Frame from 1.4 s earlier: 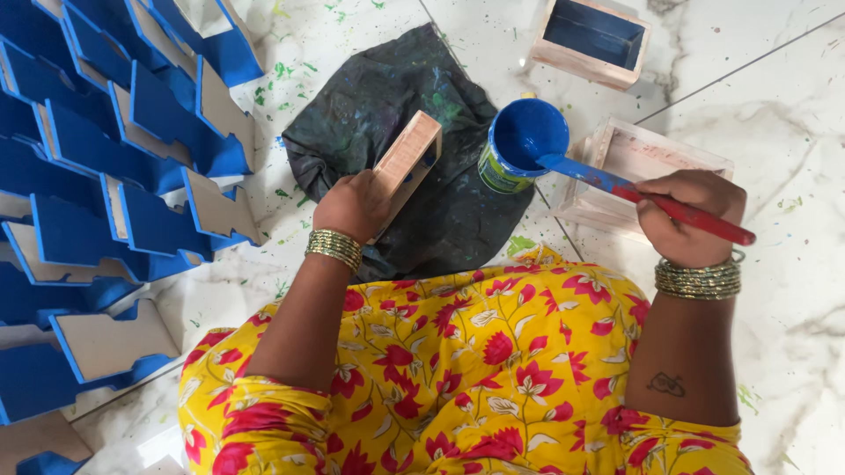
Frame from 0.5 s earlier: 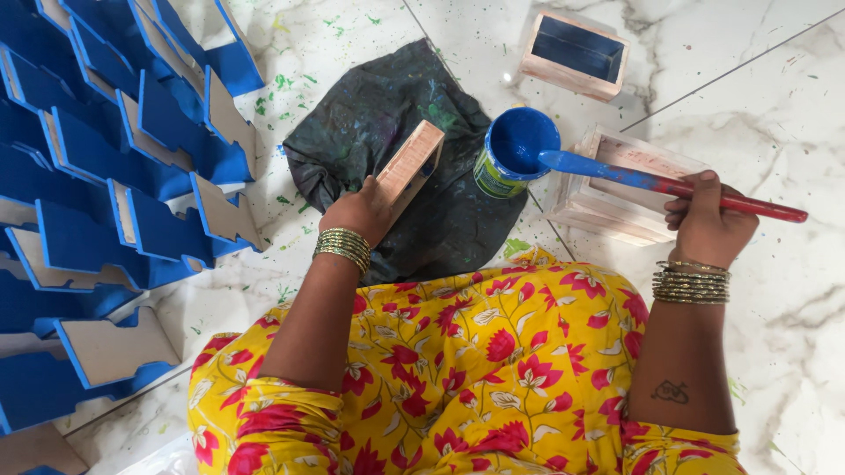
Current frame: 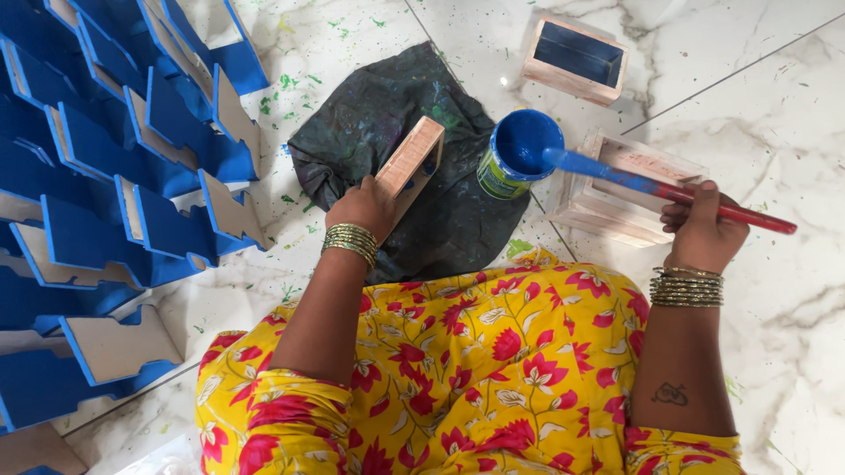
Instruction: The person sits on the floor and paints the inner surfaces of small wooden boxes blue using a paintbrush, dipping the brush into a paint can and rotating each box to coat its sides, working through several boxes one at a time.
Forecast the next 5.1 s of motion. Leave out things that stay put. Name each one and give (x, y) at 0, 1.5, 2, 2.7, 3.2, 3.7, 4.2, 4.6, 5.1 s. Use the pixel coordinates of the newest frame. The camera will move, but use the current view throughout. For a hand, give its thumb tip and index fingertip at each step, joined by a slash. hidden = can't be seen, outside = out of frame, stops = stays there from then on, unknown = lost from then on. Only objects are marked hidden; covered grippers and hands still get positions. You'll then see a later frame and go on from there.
red-handled paintbrush: (667, 191) (466, 223) (468, 216) (454, 221) (457, 222) (456, 228) (451, 234) (456, 230) (454, 224)
left hand: (390, 198)/(371, 185) (380, 207)/(355, 177) (381, 211)/(353, 179) (381, 211)/(353, 179) (374, 215)/(347, 183) (379, 214)/(352, 182) (381, 213)/(353, 181) stops
right hand: (711, 182)/(688, 187) (487, 201)/(479, 216) (491, 197)/(480, 210) (454, 221)/(449, 216) (456, 221)/(454, 216) (449, 230)/(446, 224) (450, 235)/(449, 229) (454, 228)/(453, 225) (455, 219)/(456, 217)

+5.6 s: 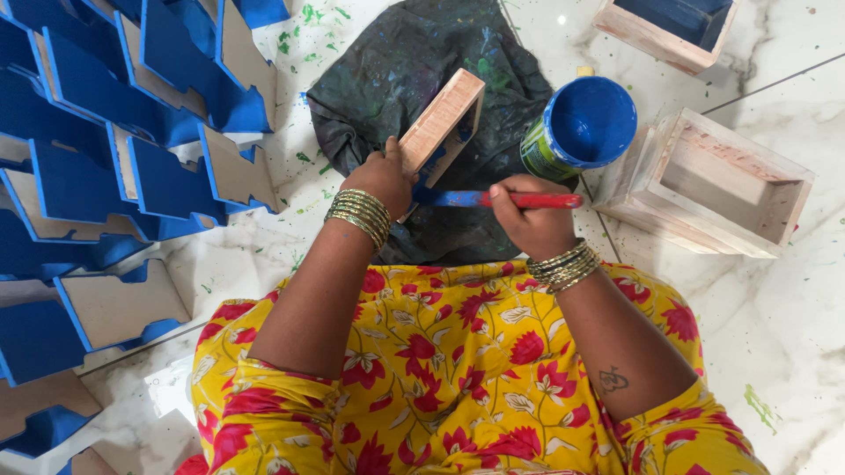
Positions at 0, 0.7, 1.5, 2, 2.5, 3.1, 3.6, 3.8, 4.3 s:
red-handled paintbrush: (494, 199) (495, 204) (477, 215) (466, 222) (480, 215) (490, 197) (542, 198) (684, 191) (641, 151)
left hand: (414, 177)/(388, 134) (418, 175)/(398, 140) (413, 173)/(404, 129) (414, 176)/(403, 130) (416, 178)/(405, 134) (418, 176)/(407, 130) (418, 177)/(406, 131) (414, 175)/(403, 130) (404, 177)/(392, 131)
right hand: (490, 188)/(491, 194) (487, 190)/(488, 195) (466, 211)/(467, 205) (461, 226)/(463, 220) (475, 222)/(472, 216) (491, 199)/(493, 195) (542, 194)/(540, 194) (696, 189)/(689, 197) (644, 142)/(639, 143)

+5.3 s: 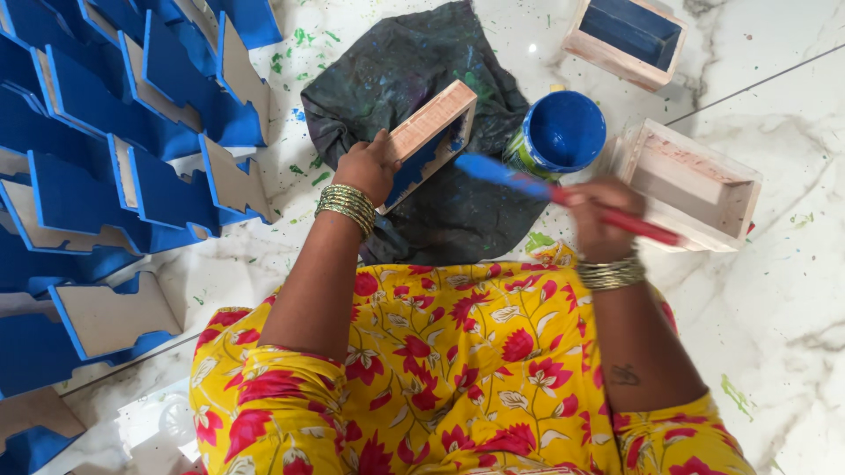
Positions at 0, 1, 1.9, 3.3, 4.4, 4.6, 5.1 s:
red-handled paintbrush: (565, 198) (479, 189) (486, 179) (495, 180) (492, 184) stops
right hand: (579, 195)/(575, 195) (480, 187)/(483, 189) (484, 176)/(487, 177) (491, 178)/(494, 181) (487, 176)/(491, 180) (482, 179)/(486, 182) (480, 178)/(482, 179)

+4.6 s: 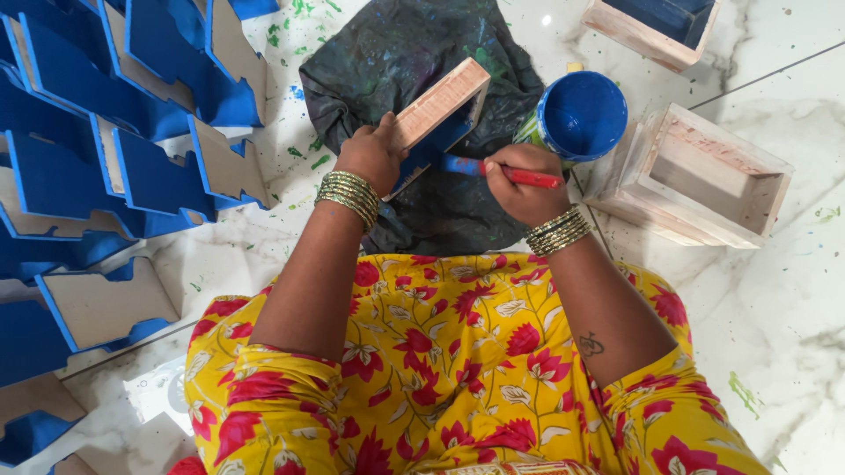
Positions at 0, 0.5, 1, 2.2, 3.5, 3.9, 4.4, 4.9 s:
red-handled paintbrush: (494, 170) (497, 170) (488, 174) (487, 179) (477, 190) (467, 201) (459, 204) (466, 199)
right hand: (491, 163)/(494, 166) (488, 162)/(491, 164) (477, 168)/(478, 169) (486, 174)/(490, 178) (472, 187)/(474, 187) (463, 202)/(465, 201) stops

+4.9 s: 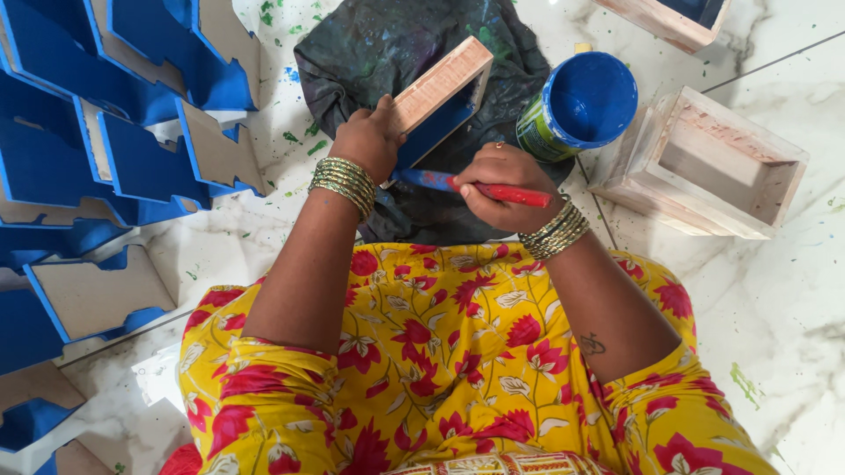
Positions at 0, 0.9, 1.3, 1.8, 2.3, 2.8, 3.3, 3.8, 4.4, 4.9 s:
small wooden box with blue interior: (438, 102) (439, 101) (439, 101) (440, 102) (439, 101) (443, 103) (446, 99) (443, 99) (445, 84) (449, 87)
red-handled paintbrush: (467, 186) (472, 186) (457, 195) (474, 191) (464, 188) (517, 151) (501, 181) (457, 223) (506, 185) (476, 185)
left hand: (402, 138)/(387, 94) (402, 137)/(387, 93) (402, 136)/(387, 90) (403, 138)/(388, 93) (404, 137)/(389, 92) (408, 137)/(394, 91) (413, 136)/(396, 92) (409, 134)/(394, 92) (392, 124)/(379, 91) (389, 136)/(381, 96)
right hand: (461, 190)/(460, 190) (465, 193)/(464, 190) (460, 200)/(459, 196) (463, 196)/(458, 192) (459, 191)/(458, 187) (512, 149)/(513, 142) (494, 196)/(494, 172) (458, 242)/(448, 214) (506, 200)/(507, 175) (472, 197)/(472, 179)

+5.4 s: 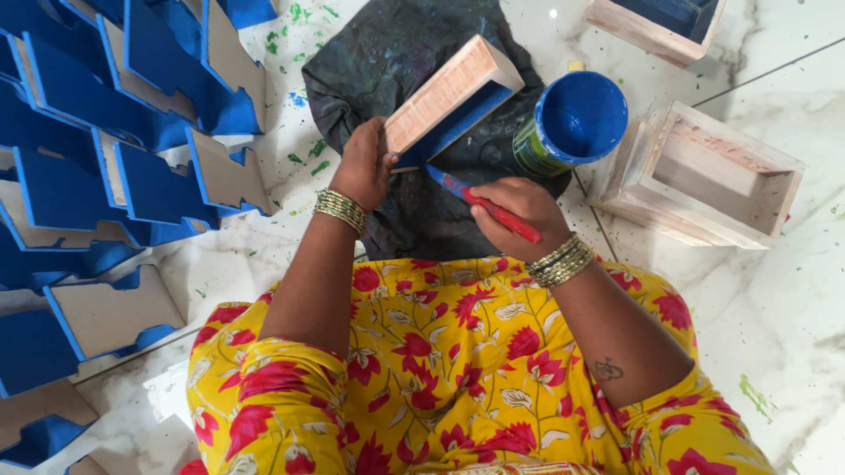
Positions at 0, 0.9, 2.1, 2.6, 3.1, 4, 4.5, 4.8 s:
small wooden box with blue interior: (452, 102) (456, 98) (450, 131) (456, 118) (400, 174) (427, 163) (414, 156) (419, 154)
red-handled paintbrush: (478, 201) (508, 196) (693, 156) (687, 152) (609, 138) (639, 139) (704, 168) (681, 188)
left hand: (398, 151)/(387, 115) (404, 150)/(391, 113) (405, 197)/(392, 160) (418, 165)/(400, 137) (384, 195)/(353, 185) (410, 198)/(387, 142) (395, 184)/(367, 131) (400, 183)/(373, 125)
right hand: (475, 210)/(474, 195) (505, 196)/(506, 185) (708, 150)/(700, 150) (700, 142)/(692, 144) (608, 131)/(609, 133) (640, 130)/(641, 131) (713, 167)/(706, 166) (678, 185)/(681, 184)

